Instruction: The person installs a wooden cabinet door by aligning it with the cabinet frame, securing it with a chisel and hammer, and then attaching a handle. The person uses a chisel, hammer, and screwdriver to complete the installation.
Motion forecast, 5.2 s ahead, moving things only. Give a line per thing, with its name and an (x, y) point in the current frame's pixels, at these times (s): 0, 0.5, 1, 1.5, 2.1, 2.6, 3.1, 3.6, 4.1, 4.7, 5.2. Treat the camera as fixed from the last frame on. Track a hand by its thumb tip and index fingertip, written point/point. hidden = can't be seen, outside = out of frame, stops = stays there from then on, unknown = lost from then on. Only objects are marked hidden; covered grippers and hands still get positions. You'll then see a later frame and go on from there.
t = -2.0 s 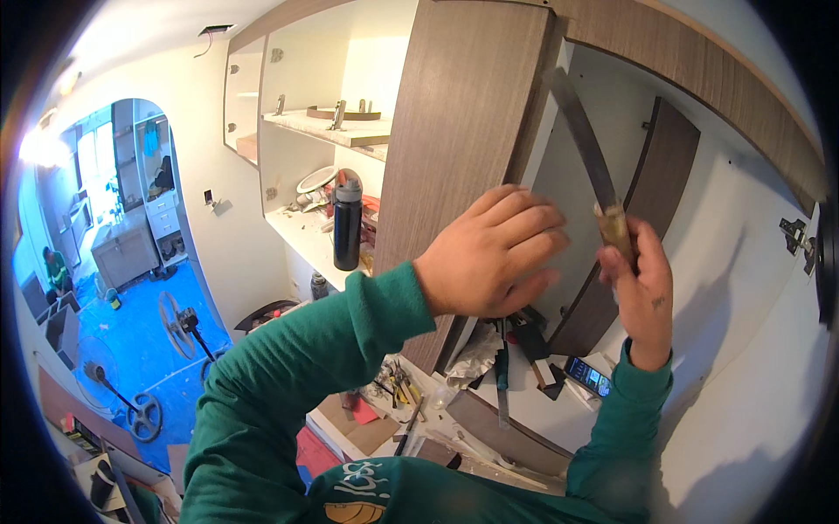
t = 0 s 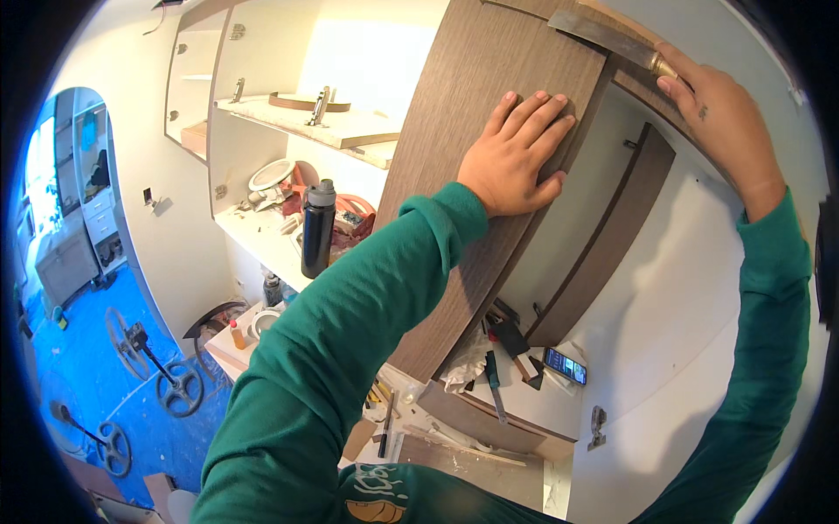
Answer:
long flat blade with wooden handle: (632, 51) (612, 37) (614, 42) (623, 38) (628, 45) (606, 35) (617, 42) (620, 45) (608, 33) (615, 43) (588, 25)
right hand: (669, 79)/(666, 49) (659, 72)/(624, 34) (653, 69)/(624, 37) (648, 60)/(632, 31) (650, 67)/(636, 38) (632, 55)/(613, 25) (644, 62)/(626, 33) (643, 63)/(623, 33) (635, 57)/(614, 26) (632, 60)/(621, 35) (613, 46)/(598, 17)

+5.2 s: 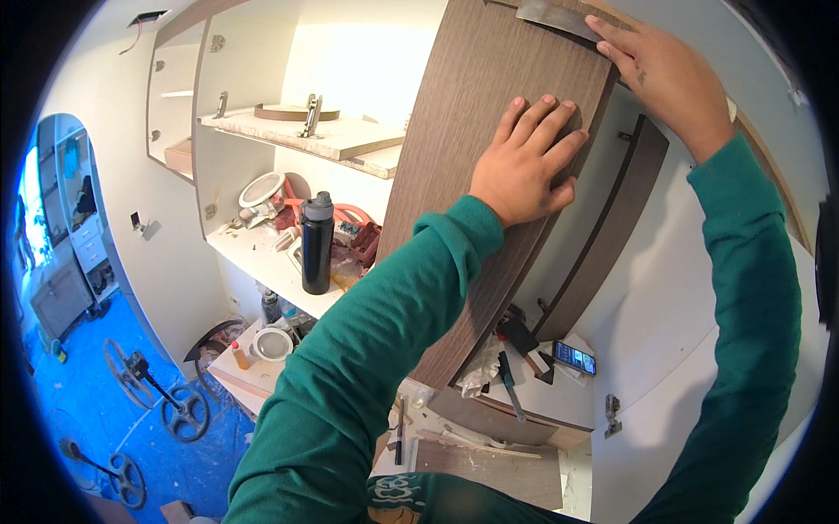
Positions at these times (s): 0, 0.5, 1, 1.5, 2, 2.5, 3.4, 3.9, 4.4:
long flat blade with wooden handle: (590, 29) (574, 24) (610, 37) (583, 26) (588, 34) (600, 34) (571, 13) (585, 23) (588, 23)
right hand: (616, 50)/(600, 20) (601, 41)/(582, 13) (629, 52)/(609, 23) (609, 46)/(590, 16) (614, 50)/(593, 23) (615, 50)/(596, 22) (603, 36)/(597, 19) (607, 40)/(590, 13) (603, 35)/(588, 12)

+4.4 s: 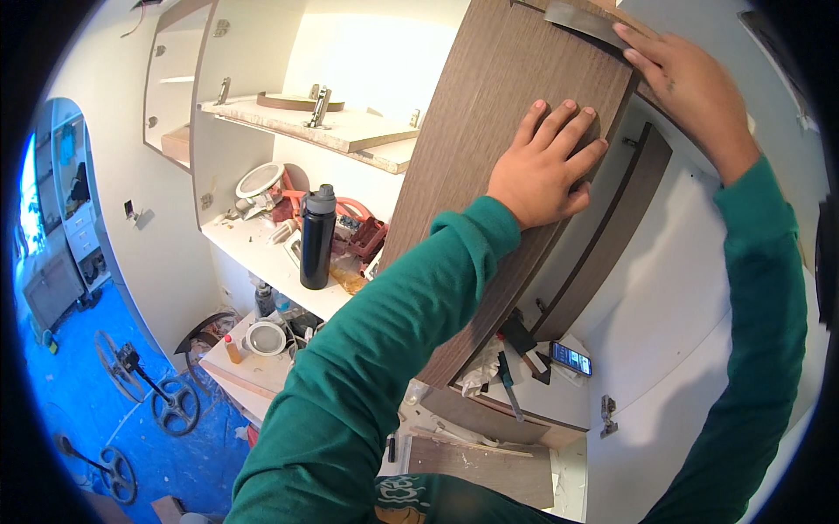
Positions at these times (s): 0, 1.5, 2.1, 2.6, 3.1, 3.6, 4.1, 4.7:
long flat blade with wooden handle: (615, 34) (560, 12) (706, 261) (582, 406) (552, 407) (554, 405) (540, 395) (531, 386)
left hand: (582, 185)/(602, 146) (581, 185)/(601, 146) (577, 185)/(594, 138) (585, 147)/(597, 93) (569, 22)/(566, 15) (519, 1)/outside (412, 45)/(391, 38) (527, 41)/outside
right hand: (629, 47)/(615, 23) (592, 34)/(585, 12) (702, 279)/(701, 245) (592, 407)/(568, 404) (563, 408)/(537, 408) (564, 403)/(541, 405) (552, 389)/(530, 393) (541, 381)/(517, 386)

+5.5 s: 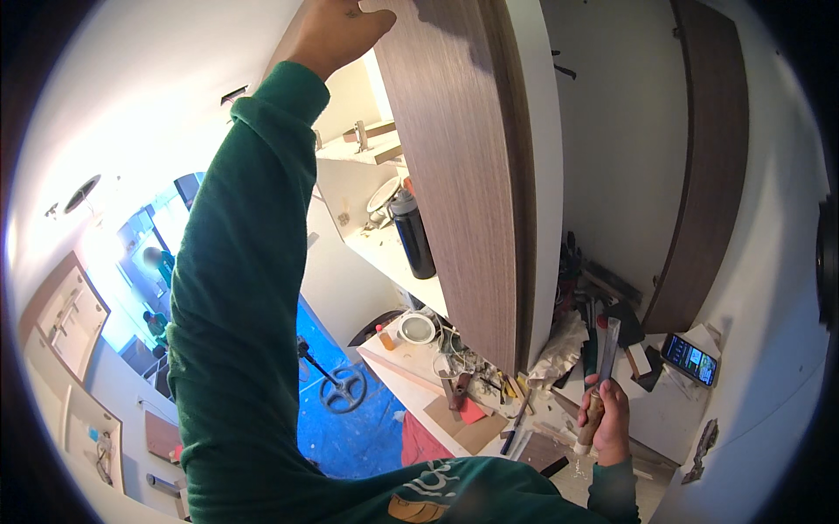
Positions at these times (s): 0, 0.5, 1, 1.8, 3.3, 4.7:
long flat blade with wooden handle: (602, 385) (610, 387) (615, 387) (649, 365) hidden hidden
left hand: (384, 13)/outside outside outside outside outside outside
right hand: (609, 380)/(591, 383) (624, 381)/(601, 379) (631, 384)/(605, 379) (643, 374)/(636, 371) outside unknown

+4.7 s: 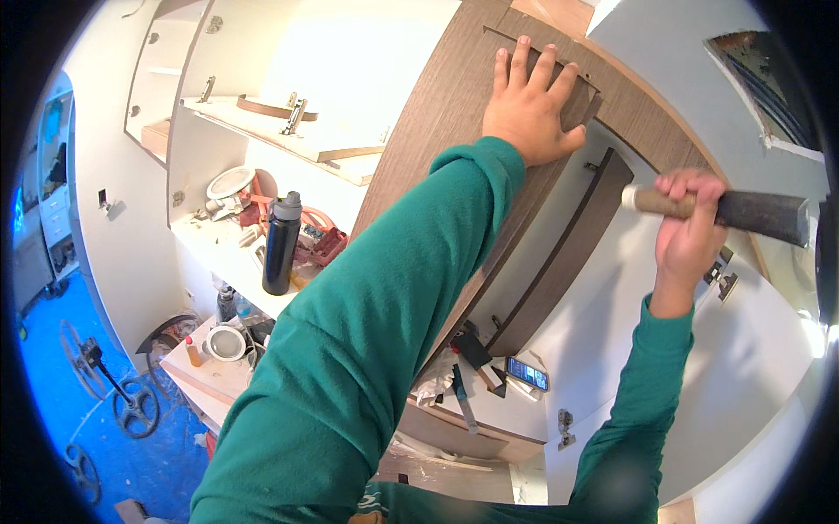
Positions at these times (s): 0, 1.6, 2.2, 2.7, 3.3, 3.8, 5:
long flat blade with wooden handle: (724, 208) (590, 240) (606, 122) (615, 92) (613, 88) stops
left hand: (580, 127)/(572, 65) (606, 240)/(581, 256) (585, 87)/(592, 115) (590, 69)/(603, 99) (556, 57)/(581, 77) stops
right hand: (714, 186)/(692, 189) (570, 292)/(584, 259) (646, 186)/(645, 134) (658, 130)/(650, 96) (660, 126)/(647, 86) (666, 119)/(654, 83) (663, 112)/(651, 74)

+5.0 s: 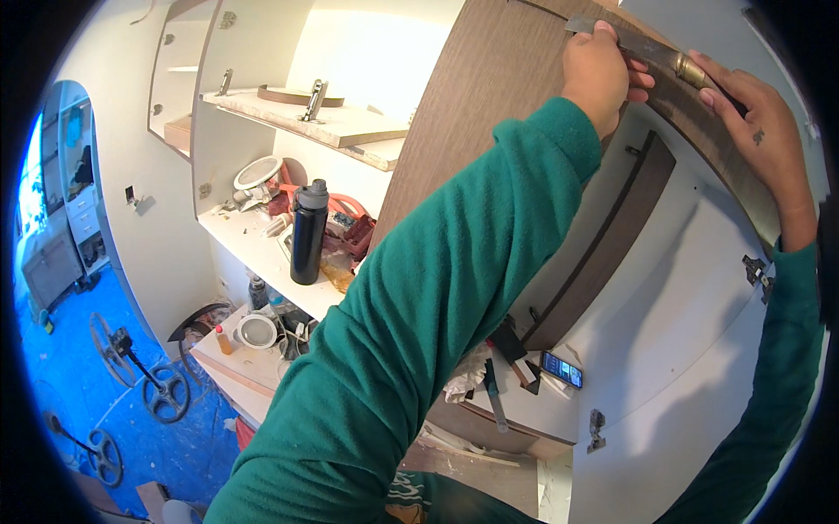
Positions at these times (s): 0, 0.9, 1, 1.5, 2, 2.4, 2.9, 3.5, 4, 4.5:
long flat blade with wooden handle: (659, 56) (655, 57) (645, 53) (648, 56) (646, 53) (639, 48) (637, 48) (636, 50) (539, 18) (617, 76)
left hand: (597, 25)/(623, 48) (591, 24)/(617, 41) (587, 23)/(613, 40) (593, 23)/(618, 41) (590, 19)/(618, 43) (584, 17)/(611, 35) (591, 16)/(605, 39) (589, 15)/(603, 38) outside/(518, 20) (596, 50)/(609, 79)
right hand: (712, 90)/(696, 48) (699, 93)/(674, 46) (684, 90)/(658, 46) (684, 86)/(665, 56) (685, 85)/(661, 54) (674, 80)/(653, 51) (669, 78)/(650, 50) (669, 81)/(648, 51) (575, 43)/(555, 18) (651, 120)/(630, 75)

